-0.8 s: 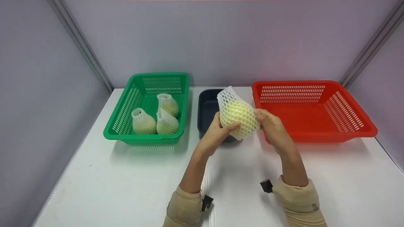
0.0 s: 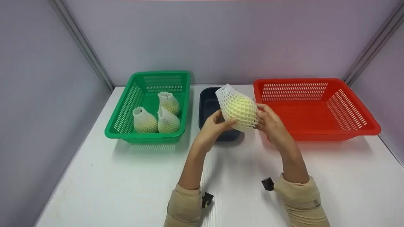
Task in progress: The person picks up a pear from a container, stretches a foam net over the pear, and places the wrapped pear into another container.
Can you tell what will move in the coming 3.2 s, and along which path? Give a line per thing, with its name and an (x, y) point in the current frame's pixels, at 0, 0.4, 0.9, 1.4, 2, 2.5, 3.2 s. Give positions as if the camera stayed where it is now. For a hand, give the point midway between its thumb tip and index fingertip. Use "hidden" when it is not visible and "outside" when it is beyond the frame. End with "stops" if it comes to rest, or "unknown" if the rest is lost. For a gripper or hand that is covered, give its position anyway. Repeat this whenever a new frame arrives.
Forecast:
yellow pear in white foam net: (239, 110) (237, 112) (242, 112) (249, 111) (256, 112) (252, 117) (250, 119)
left hand: (232, 113) (233, 114) (237, 113) (244, 115) (240, 113) (244, 118) (249, 120)
right hand: (253, 109) (252, 110) (245, 113) (249, 109) (266, 102) (261, 106) (258, 104)

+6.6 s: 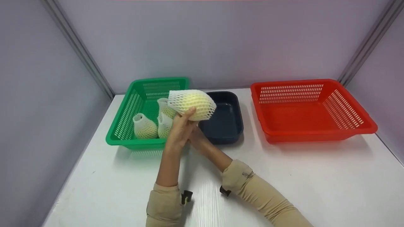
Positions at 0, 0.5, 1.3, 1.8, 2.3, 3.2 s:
yellow pear in white foam net: (194, 105) (149, 89) (142, 101) (146, 108) (150, 111) hidden
left hand: (192, 103) (147, 88) (137, 100) (139, 108) (143, 112) unknown

